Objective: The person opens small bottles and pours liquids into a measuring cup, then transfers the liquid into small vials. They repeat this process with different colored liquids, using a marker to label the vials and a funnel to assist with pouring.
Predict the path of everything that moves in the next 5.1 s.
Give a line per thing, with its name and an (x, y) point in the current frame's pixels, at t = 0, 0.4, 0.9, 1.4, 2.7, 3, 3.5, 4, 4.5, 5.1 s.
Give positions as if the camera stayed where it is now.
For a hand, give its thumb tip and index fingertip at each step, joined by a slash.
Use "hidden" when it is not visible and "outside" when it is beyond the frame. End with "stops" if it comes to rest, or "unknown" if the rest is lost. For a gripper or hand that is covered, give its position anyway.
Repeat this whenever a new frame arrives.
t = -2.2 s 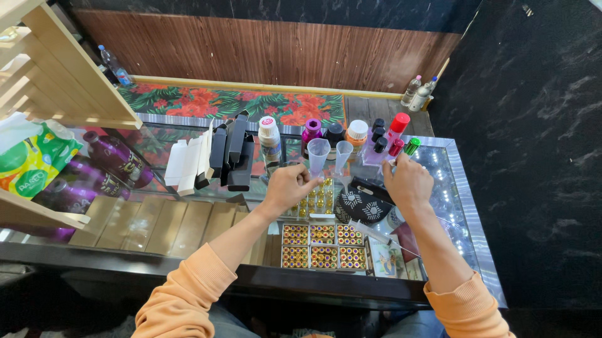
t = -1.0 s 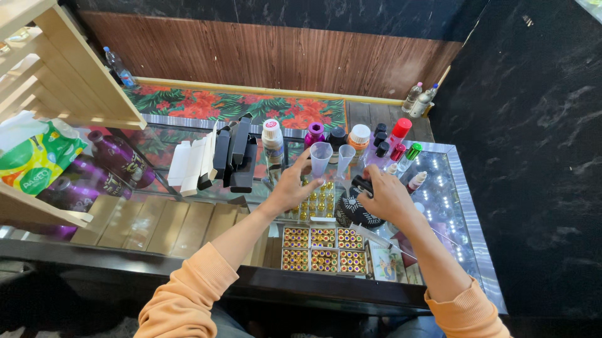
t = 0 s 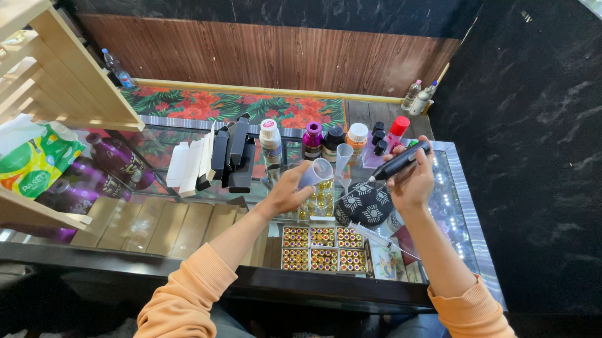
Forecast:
large clear plastic measuring cup: (316, 175) (321, 180) (326, 184) (327, 185) (327, 183) (326, 181) stops
black handheld electric mixer: (400, 162) (412, 162) (399, 164) (390, 166) (387, 166) (389, 165) (390, 166) (407, 166) (392, 168) (383, 169)
left hand: (313, 190)/(317, 175) (315, 194)/(322, 168) (328, 195)/(331, 172) (328, 195)/(331, 173) (328, 194)/(330, 170) (327, 191)/(331, 170) (325, 188)/(330, 170) stops
right hand: (423, 150)/(423, 139) (437, 157)/(443, 147) (418, 158)/(431, 145) (409, 158)/(419, 146) (390, 157)/(416, 149) (394, 157)/(419, 150) (396, 156)/(420, 150) (414, 154)/(440, 152) (400, 158)/(422, 154) (391, 160)/(414, 155)

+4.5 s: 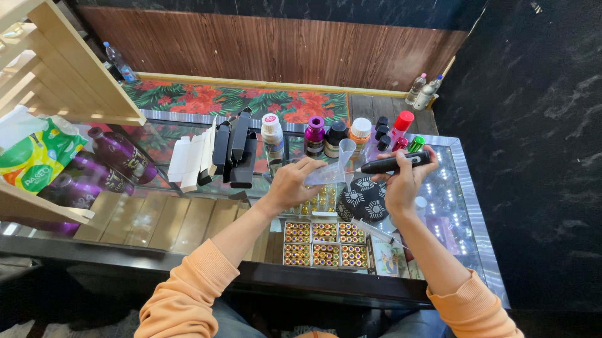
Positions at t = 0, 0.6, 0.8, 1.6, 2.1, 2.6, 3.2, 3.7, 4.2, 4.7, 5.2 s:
right hand: (403, 153)/(426, 149) (395, 156)/(418, 150) stops

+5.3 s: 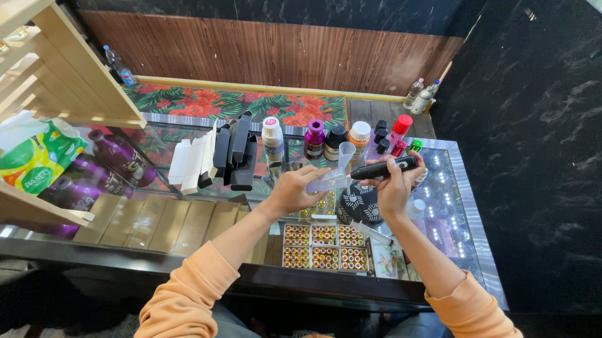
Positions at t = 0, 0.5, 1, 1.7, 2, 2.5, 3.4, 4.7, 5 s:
large clear plastic measuring cup: (326, 181) (326, 181) (326, 181) (327, 182) (327, 182) (327, 182) (326, 182) (313, 164) (313, 165)
black handheld electric mixer: (384, 169) (383, 169) (384, 169) (385, 168) (384, 169) (384, 169) (387, 169) (402, 161) (402, 161)
left hand: (327, 192)/(331, 172) (327, 191)/(331, 172) (328, 191)/(331, 172) (327, 191)/(331, 172) (328, 191)/(331, 172) (328, 191)/(331, 172) (327, 192)/(331, 172) (323, 179)/(316, 158) (321, 186)/(318, 161)
right hand: (393, 160)/(412, 153) (394, 159)/(414, 153) (394, 159)/(414, 153) (395, 160)/(414, 153) (394, 160)/(414, 152) (404, 162)/(414, 153) (406, 163)/(417, 155) (424, 161)/(432, 156) (424, 161)/(430, 156)

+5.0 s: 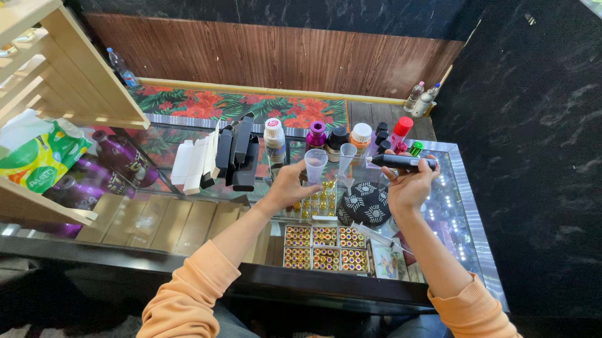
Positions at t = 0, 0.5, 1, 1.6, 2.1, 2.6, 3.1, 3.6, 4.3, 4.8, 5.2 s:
large clear plastic measuring cup: (315, 165) (316, 165) (316, 166) (316, 161) (316, 158) (319, 156) (328, 152) stops
black handheld electric mixer: (404, 162) (402, 163) (404, 161) (402, 166) (375, 173) (372, 184) (370, 185) hidden hidden (408, 204) (408, 204)
small dropper bottle with white cap: hidden hidden hidden hidden (420, 179) (420, 179) (420, 179) (420, 179) hidden hidden (347, 176)
left hand: (323, 186)/(319, 162) (323, 186)/(321, 162) (321, 188)/(321, 163) (315, 184)/(316, 162) (314, 181)/(310, 166) (314, 181)/(308, 174) (315, 182)/(308, 178) (340, 194)/(337, 190) (361, 166)/(363, 166) (361, 170)/(365, 162) (349, 185)/(347, 170)
right hand: (425, 163)/(430, 158) (423, 162)/(429, 158) (427, 160)/(429, 157) (417, 145)/(416, 143) (367, 177)/(365, 154) (372, 188)/(364, 170) (369, 192)/(363, 173) (363, 177)/(373, 174) (373, 171)/(378, 162) (377, 170)/(379, 166) (351, 169)/(351, 167)

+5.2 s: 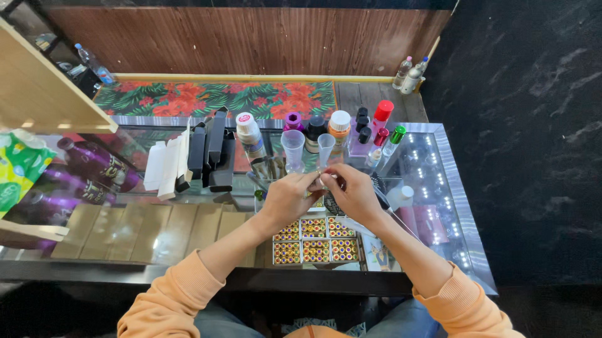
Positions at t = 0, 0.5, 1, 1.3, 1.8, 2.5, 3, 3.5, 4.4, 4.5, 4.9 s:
small dropper bottle with white cap: (319, 182) (338, 186) hidden hidden hidden hidden (394, 224) stops
clear glass spray vial: (388, 150) (388, 150) (388, 150) (388, 150) hidden hidden (302, 201) (296, 203) (290, 204) stops
metallic green vial cap: (398, 134) (398, 134) (398, 134) (398, 134) (379, 150) (356, 169) (318, 189) (312, 192) (309, 196) stops
left hand: (323, 190)/(319, 175) (329, 202)/(321, 184) (365, 174)/(369, 173) (370, 172)/(373, 174) (378, 161)/(380, 162) (343, 178)/(351, 169) (314, 206)/(310, 189) (311, 205)/(310, 188) (311, 201)/(301, 209) (312, 200)/(303, 210) (310, 202)/(304, 213)
right hand: (323, 174)/(323, 171) (331, 185)/(334, 181) (385, 168)/(395, 169) (387, 168)/(398, 168) (384, 164)/(389, 148) (355, 165)/(352, 155) (317, 190)/(324, 178) (316, 188)/(316, 183) (316, 188)/(328, 199) (315, 190)/(319, 197) (314, 195)/(321, 195)

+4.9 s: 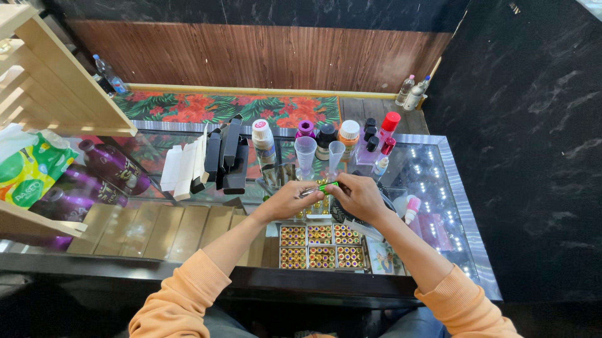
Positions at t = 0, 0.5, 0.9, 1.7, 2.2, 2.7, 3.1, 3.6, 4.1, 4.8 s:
clear glass spray vial: (308, 192) (308, 191) (307, 191) (314, 186) (316, 185) (317, 185) (326, 183) (329, 184) (327, 183) hidden
metallic green vial cap: (328, 187) (329, 185) (326, 187) (348, 178) (350, 177) (348, 173) hidden hidden hidden hidden
left hand: (325, 191)/(318, 202) (325, 189)/(320, 202) (324, 189)/(320, 201) (318, 189)/(322, 193) (317, 191)/(323, 189) (321, 194)/(323, 185) (331, 190)/(328, 175) (332, 188)/(328, 177) (327, 187)/(322, 188) (320, 178)/(313, 198)
right hand: (329, 186)/(335, 187) (328, 190)/(330, 183) (332, 181)/(334, 191) (343, 183)/(349, 171) (346, 182)/(352, 172) (349, 175)/(348, 163) (349, 165)/(344, 168) (333, 162)/(346, 193) (327, 168)/(343, 194) (325, 170)/(341, 193)

